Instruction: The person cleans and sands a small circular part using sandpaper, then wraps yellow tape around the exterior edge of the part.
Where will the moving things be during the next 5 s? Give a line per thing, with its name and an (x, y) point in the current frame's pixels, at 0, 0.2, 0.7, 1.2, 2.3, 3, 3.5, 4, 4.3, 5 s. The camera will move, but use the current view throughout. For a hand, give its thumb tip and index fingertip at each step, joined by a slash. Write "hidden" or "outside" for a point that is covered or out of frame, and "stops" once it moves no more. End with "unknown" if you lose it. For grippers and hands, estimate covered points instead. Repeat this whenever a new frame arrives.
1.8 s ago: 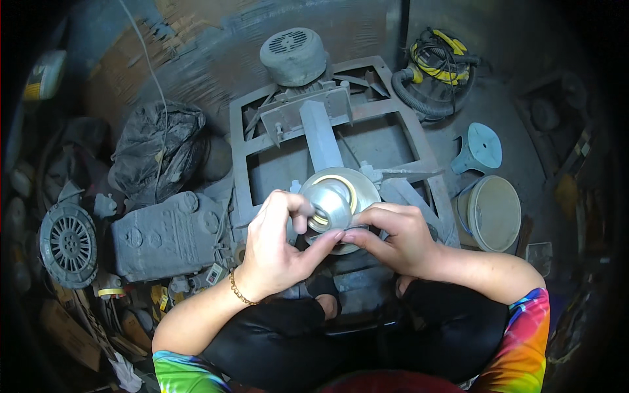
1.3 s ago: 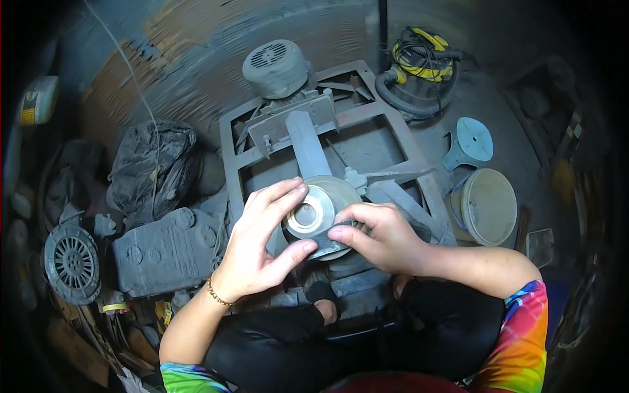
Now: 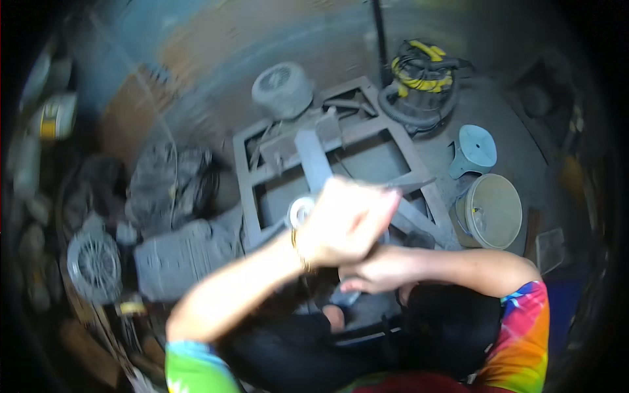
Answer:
dark folded sandpaper: (344, 296) (345, 298) (351, 302) (348, 303) (223, 247) (253, 259) (264, 232) (305, 215) (313, 204) (308, 200)
left hand: (348, 165)/(329, 154) (90, 17)/(100, 64) (34, 192)/(30, 164) unknown
right hand: (343, 294)/(347, 281) (343, 293)/(353, 283) (348, 301)/(357, 289) (347, 302)/(356, 289) (147, 135)/(179, 153) (187, 156)/(234, 150) (276, 245)/(284, 199) (325, 246)/(321, 245) (339, 234)/(341, 231) (329, 204)/(323, 189)

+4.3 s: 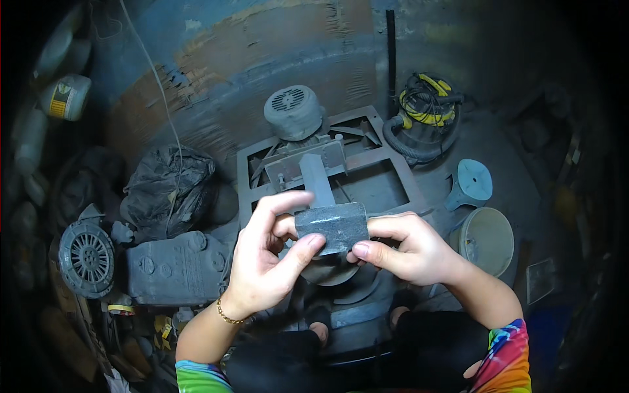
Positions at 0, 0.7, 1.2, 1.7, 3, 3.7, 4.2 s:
dark folded sandpaper: (332, 228) (328, 223) (333, 213) (318, 214) (310, 210) stops
left hand: (318, 242)/(305, 196) (308, 228)/(303, 219) (314, 211)/(322, 204) (305, 223)/(317, 221) (291, 224)/(304, 219) (288, 226)/(300, 217) unknown
right hand: (355, 258)/(354, 256) (349, 228)/(343, 213) (348, 229)/(335, 209) (344, 249)/(330, 223) (335, 246)/(325, 220) stops

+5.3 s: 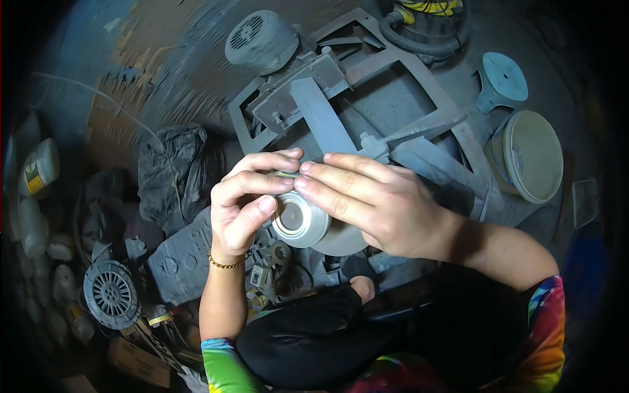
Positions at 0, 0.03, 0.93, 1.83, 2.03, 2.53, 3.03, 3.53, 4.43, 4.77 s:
dark folded sandpaper: (287, 175) (287, 175) (292, 174) (317, 142) (320, 136) (317, 147) (332, 158) (342, 165) (312, 169) (315, 169)
right hand: (353, 206)/(300, 184) (353, 206)/(301, 184) (341, 209)/(306, 182) (348, 150)/(327, 116) (347, 151)/(334, 100) (335, 136)/(330, 105) (341, 168)/(325, 139) (339, 175)/(325, 121) (344, 215)/(318, 173) (343, 213)/(319, 172)

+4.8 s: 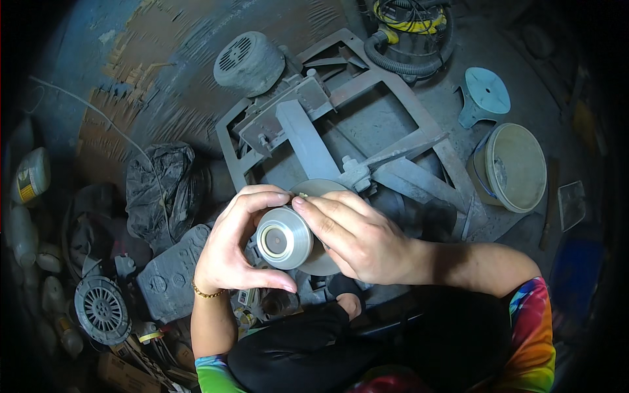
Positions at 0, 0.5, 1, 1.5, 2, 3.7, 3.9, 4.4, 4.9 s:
left hand: (296, 293)/(285, 199) (301, 284)/(285, 201) stops

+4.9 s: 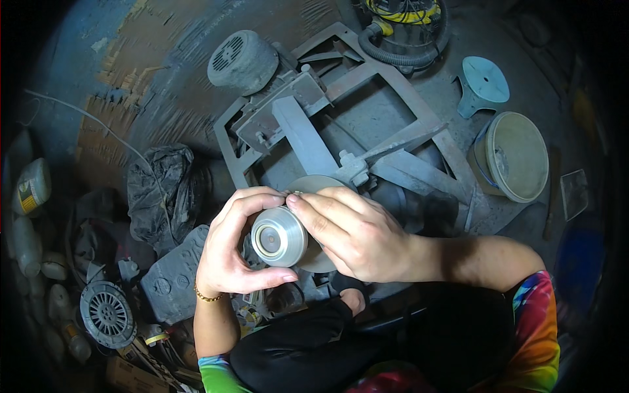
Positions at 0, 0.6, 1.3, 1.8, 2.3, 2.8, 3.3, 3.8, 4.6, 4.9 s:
dark folded sandpaper: (292, 194) (288, 194) (351, 166) (389, 158) (384, 155) (370, 171) (377, 183) (340, 185) hidden hidden
left hand: (296, 278)/(276, 202) (291, 278)/(272, 201) (194, 264)/(204, 201) (225, 287)/(225, 282) (255, 300)/(245, 296) (236, 292)/(228, 292) outside/(250, 355) outside (452, 376)/(447, 368) (434, 329)/(430, 322)

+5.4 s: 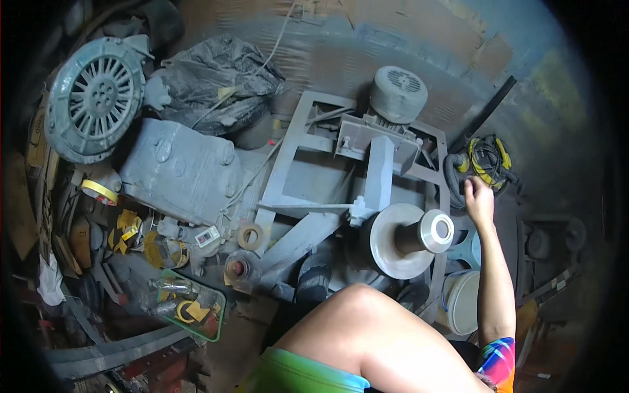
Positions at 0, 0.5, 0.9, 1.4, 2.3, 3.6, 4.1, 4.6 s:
dark folded sandpaper: (466, 184) (466, 191) (465, 196) (475, 202) (415, 314) (412, 313) (417, 310) (436, 307)
round silver metal cap: (436, 231) (436, 231) (436, 231) (436, 231) (436, 231) (452, 216) (380, 338) hidden
left hand: (396, 354)/(393, 348) (317, 325)/(313, 321) (263, 290)/(259, 289) outside (410, 250)/(412, 178) (439, 241)/(424, 152) (364, 365)/(374, 336) (342, 321)/(354, 310)
right hand: (467, 182)/(468, 181) (471, 192)/(472, 189) (465, 196)/(466, 196) (477, 201)/(476, 197) (415, 311)/(421, 311) (416, 312)/(422, 312) (431, 312)/(427, 315) (439, 310)/(442, 303)

